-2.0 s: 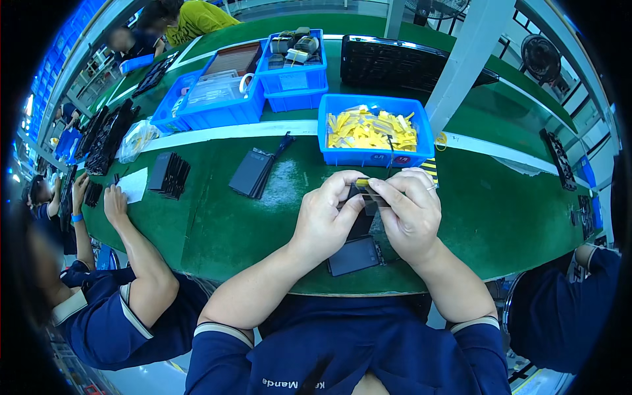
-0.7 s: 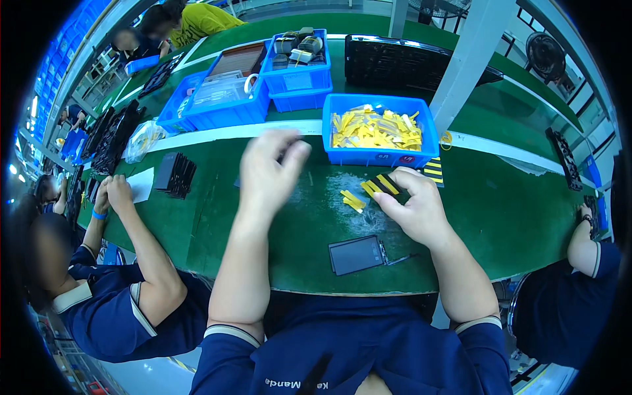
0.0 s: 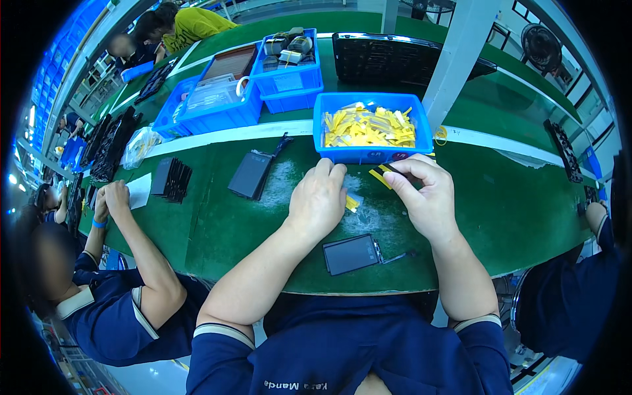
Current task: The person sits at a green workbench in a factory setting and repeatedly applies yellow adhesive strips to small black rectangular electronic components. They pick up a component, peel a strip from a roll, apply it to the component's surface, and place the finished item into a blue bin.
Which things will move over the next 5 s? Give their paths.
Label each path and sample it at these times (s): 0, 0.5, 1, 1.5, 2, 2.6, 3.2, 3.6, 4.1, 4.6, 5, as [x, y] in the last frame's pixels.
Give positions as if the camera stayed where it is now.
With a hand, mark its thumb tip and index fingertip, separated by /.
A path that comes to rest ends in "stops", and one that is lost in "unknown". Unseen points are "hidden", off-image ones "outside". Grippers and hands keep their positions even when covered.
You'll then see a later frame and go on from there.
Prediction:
black rectangular component with ribbon cable: [350, 254] [362, 222] [359, 210] [358, 211] [358, 215] [355, 206] [355, 205] [359, 211] [359, 208] [257, 165] [249, 171]
clear sheet of yellow adhesive strips: [384, 176] [383, 176] [376, 186] [376, 187] [384, 189] [380, 193] [369, 188] [365, 189] [374, 182] [367, 185] [365, 190]
left hand: [345, 189]/[342, 177] [368, 225]/[364, 206] [364, 202]/[364, 185] [364, 201]/[363, 181] [362, 206]/[363, 189] [356, 192]/[355, 176] [356, 195]/[355, 175] [358, 200]/[357, 180] [363, 200]/[357, 181] [249, 142]/[247, 134] [353, 191]/[357, 171]
right hand: [387, 176]/[391, 169] [388, 179]/[390, 170] [380, 188]/[380, 180] [379, 188]/[380, 180] [374, 191]/[381, 186] [388, 191]/[390, 185] [382, 194]/[383, 187] [381, 194]/[375, 182] [382, 189]/[386, 184] [374, 194]/[383, 191] [369, 201]/[377, 197]

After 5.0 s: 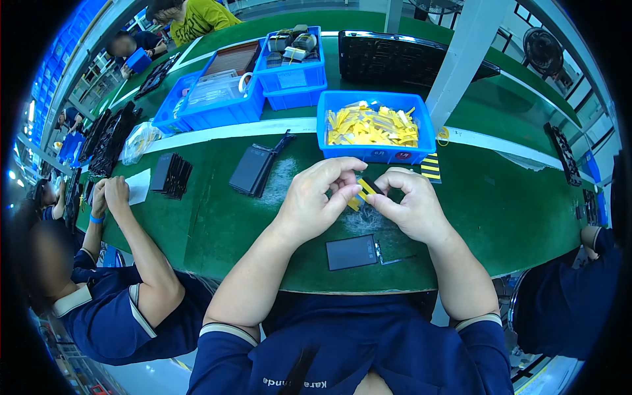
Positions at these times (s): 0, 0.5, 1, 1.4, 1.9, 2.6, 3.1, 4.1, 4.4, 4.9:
black rectangular component with ribbon cable: [352, 252] [352, 252] [363, 252] [361, 211] [361, 213] [354, 207] [353, 205] [361, 209] [354, 201] [259, 156]
clear sheet of yellow adhesive strips: [367, 189] [385, 176] [382, 176] [381, 190] [377, 193] [369, 183] [363, 183] [370, 184] [367, 185] [361, 187]
left hand: [356, 190]/[360, 170] [350, 190]/[347, 173] [364, 262]/[364, 233] [361, 195]/[363, 190] [364, 197]/[367, 192] [354, 189]/[356, 177] [353, 184]/[352, 173] [362, 195]/[359, 181] [352, 188]/[350, 173] [265, 137]/[254, 124]
right hand: [372, 200]/[379, 196] [390, 175]/[392, 169] [389, 180]/[389, 171] [383, 184]/[382, 181] [379, 190]/[380, 184] [382, 190]/[386, 185] [373, 198]/[376, 193] [381, 190]/[386, 184] [379, 193]/[387, 192] [375, 193]/[380, 193]

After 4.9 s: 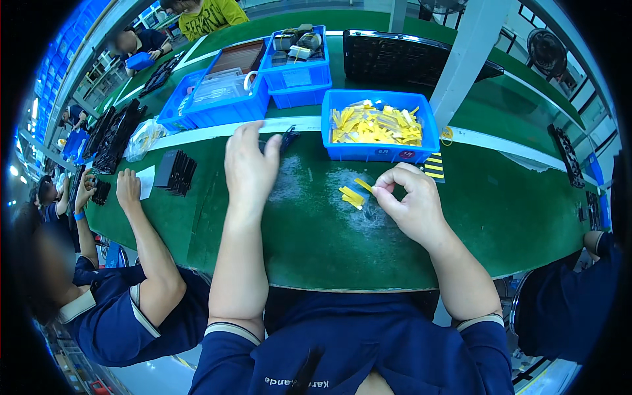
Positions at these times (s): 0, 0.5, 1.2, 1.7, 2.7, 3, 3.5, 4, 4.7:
black rectangular component with ribbon cable: [265, 154] [242, 158] stops
clear sheet of yellow adhesive strips: [433, 167] [433, 167] [433, 167] [433, 167] [433, 167] [433, 167] [435, 166] [443, 163] [403, 162]
stack of black rectangular components: hidden hidden [588, 217] [582, 212] [512, 216] [399, 229] [362, 246] [370, 246] [359, 246]
left hand: [270, 135]/[259, 122] [346, 183]/[348, 175] [368, 301]/[395, 272] [329, 290]/[340, 265] [423, 266]/[430, 238] [392, 213]/[399, 204] [379, 239]/[368, 224] [373, 261]/[379, 219] [377, 178]/[372, 172]
right hand: [379, 191]/[384, 191] [382, 186]/[390, 179] [553, 203]/[556, 204] [576, 206]/[585, 215] [499, 225]/[500, 202] [405, 240]/[405, 200] [441, 158]/[439, 143] [456, 153]/[457, 141] [406, 158]/[407, 138]

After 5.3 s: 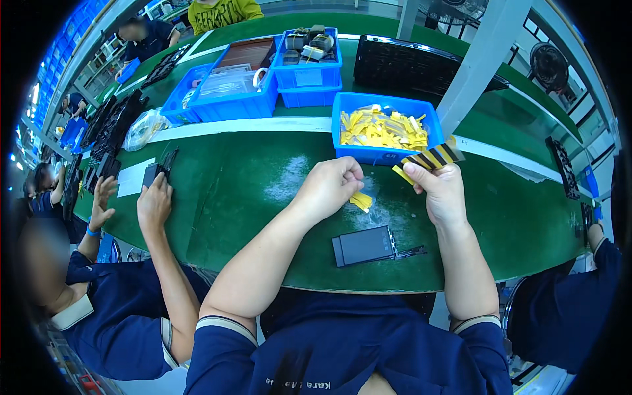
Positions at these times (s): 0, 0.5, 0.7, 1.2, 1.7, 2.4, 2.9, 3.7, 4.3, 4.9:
clear sheet of yellow adhesive strips: [430, 160] [426, 164] [412, 174] [416, 177] [405, 183] [390, 202] [407, 210] [391, 204] [403, 203] [398, 190]
black rectangular component with ribbon cable: [363, 245] [377, 242] [378, 224] [373, 209] [374, 208] [364, 202] [369, 201] [365, 203] [380, 194] [332, 181]
left hand: [361, 189]/[358, 181] [378, 261]/[377, 228] [384, 238]/[374, 211] [377, 201]/[378, 184] [380, 199]/[383, 185] [372, 191]/[371, 176] [375, 188]/[374, 172] [372, 192]/[375, 173] [385, 198]/[383, 175] [284, 142]/[278, 129]
right hand: [404, 168]/[406, 157] [402, 170]/[407, 154] [400, 176]/[405, 167] [396, 179]/[401, 171] [391, 184]/[394, 177] [399, 190]/[398, 179] [393, 198]/[400, 190] [398, 196]/[396, 177] [405, 192]/[407, 183] [394, 191]/[402, 190]

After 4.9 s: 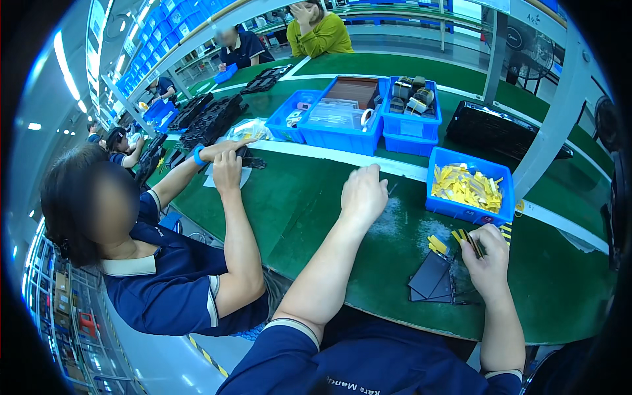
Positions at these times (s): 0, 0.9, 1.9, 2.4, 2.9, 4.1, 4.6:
black rectangular component with ribbon cable: [420, 225] [370, 201] stops
black rectangular component with ribbon cable: [429, 275] [429, 275] [444, 262] [447, 254] stops
left hand: [382, 182]/[378, 169] [452, 232]/[454, 224] [445, 264]/[438, 249] [449, 246]/[452, 235] [448, 245]/[451, 234] [446, 237]/[449, 224] [446, 241]/[451, 226]
right hand: [466, 243]/[473, 243] [462, 236]/[465, 229] [470, 235]/[474, 226] [465, 238]/[468, 233] [464, 243]/[467, 233] [461, 249]/[466, 243] [467, 250]/[470, 236]

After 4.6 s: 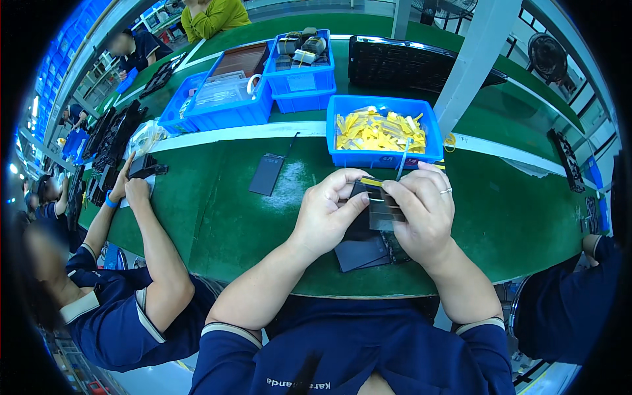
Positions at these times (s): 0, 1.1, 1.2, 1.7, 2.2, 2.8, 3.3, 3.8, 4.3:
clear sheet of yellow adhesive strips: [385, 205] [390, 195] [389, 190] [387, 190] [386, 187] [403, 174] [393, 186] stops
black rectangular component with ribbon cable: [361, 209] [368, 212] [369, 210] [295, 157] [267, 175] stops
black rectangular component with ribbon cable: [360, 252] [360, 252] [360, 252] [360, 252] [360, 252] [360, 252] [365, 218] [364, 213] [368, 217]
left hand: [364, 198]/[366, 179] [368, 201]/[366, 183] [370, 201]/[366, 183] [293, 148]/[289, 137] [363, 193]/[363, 174] [359, 193]/[354, 180] [373, 207]/[371, 197] [373, 204]/[374, 193] [377, 209]/[373, 191]
right hand: [392, 203]/[390, 187] [389, 199]/[391, 183] [388, 196]/[394, 184] [384, 198]/[392, 192] [379, 202]/[385, 191] [396, 180]/[399, 170] [389, 188]/[390, 180] [385, 193]/[385, 187] [382, 194]/[390, 190]

